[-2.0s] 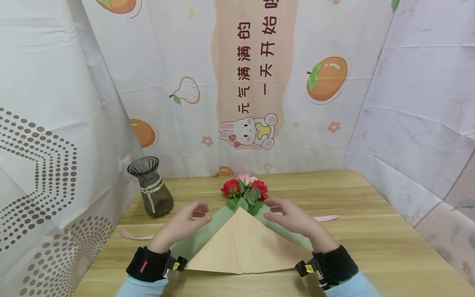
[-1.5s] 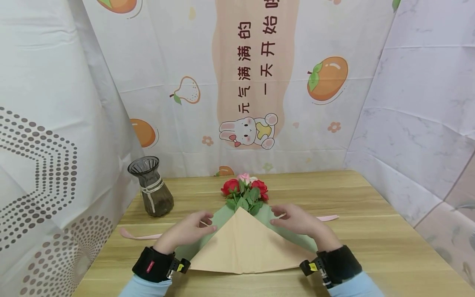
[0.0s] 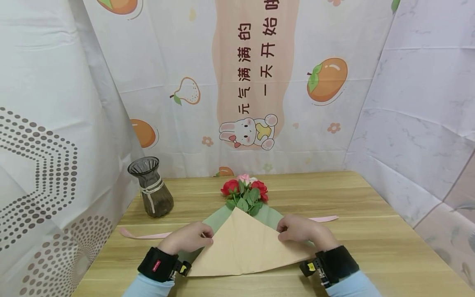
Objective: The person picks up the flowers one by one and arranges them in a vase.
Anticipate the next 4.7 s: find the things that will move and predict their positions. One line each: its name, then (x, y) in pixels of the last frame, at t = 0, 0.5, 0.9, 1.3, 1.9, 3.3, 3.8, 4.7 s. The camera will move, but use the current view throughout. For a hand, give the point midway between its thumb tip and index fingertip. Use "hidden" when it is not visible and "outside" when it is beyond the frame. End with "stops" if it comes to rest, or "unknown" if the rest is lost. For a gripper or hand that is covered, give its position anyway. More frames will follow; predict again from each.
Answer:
green and peach wrapping paper: (242, 244) (242, 244) (243, 244) (243, 245) (245, 249) (247, 259) stops
left hand: (216, 245) (219, 240) (220, 240) (218, 243) (216, 255) (214, 269) stops
right hand: (286, 241) (285, 238) (284, 236) (287, 238) (293, 246) (292, 260) (291, 263) (288, 262)

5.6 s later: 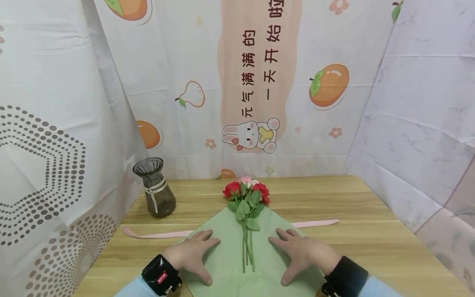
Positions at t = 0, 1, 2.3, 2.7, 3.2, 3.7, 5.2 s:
green and peach wrapping paper: (248, 258) (252, 255) (258, 245) stops
red rose: (254, 211) (257, 207) (260, 200) (261, 198) (261, 198) (253, 191) (253, 191)
bunch of red, pink and white roses: (243, 210) (246, 206) (251, 198) (251, 196) (251, 196) (248, 193) (248, 193)
pink ribbon: (299, 224) (302, 220) (304, 211) (304, 209) stops

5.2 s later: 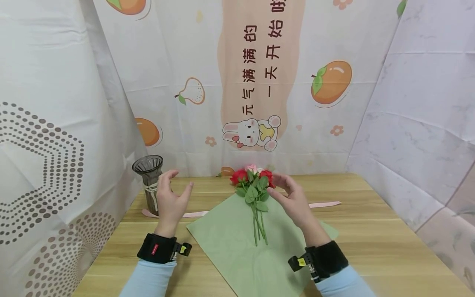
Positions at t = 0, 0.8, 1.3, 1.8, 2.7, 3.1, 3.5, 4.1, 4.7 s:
smoky glass vase: (154, 186) (154, 186) (154, 186) (155, 186) (155, 186) (155, 186) (155, 186) (156, 183) (169, 184)
left hand: (187, 178) (149, 179) (150, 183) (154, 182) (157, 186) (156, 186) (157, 186) (158, 183) (173, 184)
right hand: (274, 184) (259, 188) (245, 194) (232, 202) (216, 206) (214, 207) (215, 206) (219, 202) (233, 197)

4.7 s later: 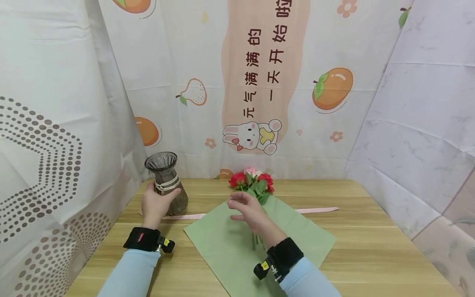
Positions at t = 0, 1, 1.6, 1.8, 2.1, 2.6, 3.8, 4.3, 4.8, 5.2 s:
smoky glass vase: (168, 185) (196, 189) (201, 188) stops
left hand: (171, 185) (199, 188) stops
right hand: (233, 200) (247, 208) (242, 208) (239, 209) (239, 209) (243, 206) (275, 194) (269, 192) (264, 197) (261, 203)

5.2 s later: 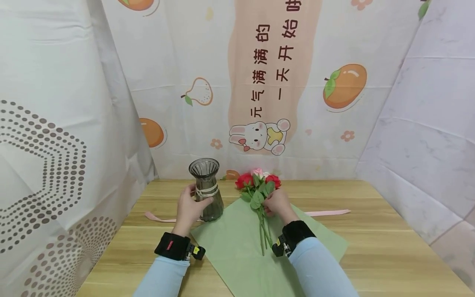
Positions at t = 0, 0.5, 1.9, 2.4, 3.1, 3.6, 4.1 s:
right hand: (269, 206) (267, 208) (267, 200) (268, 199) (269, 198) (271, 198) (273, 195)

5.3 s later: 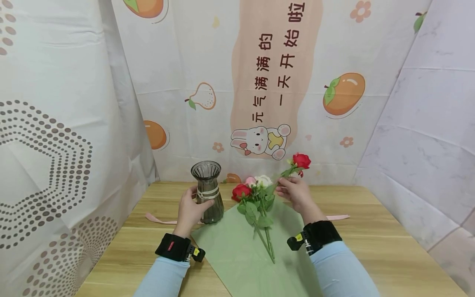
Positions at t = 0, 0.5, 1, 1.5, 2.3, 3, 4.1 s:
red rose: (281, 183) (287, 171) (288, 162) (282, 156) (278, 144) (267, 137) (251, 142)
right hand: (284, 180) (292, 168) (296, 158) (292, 149) (287, 137) (276, 132) (255, 139)

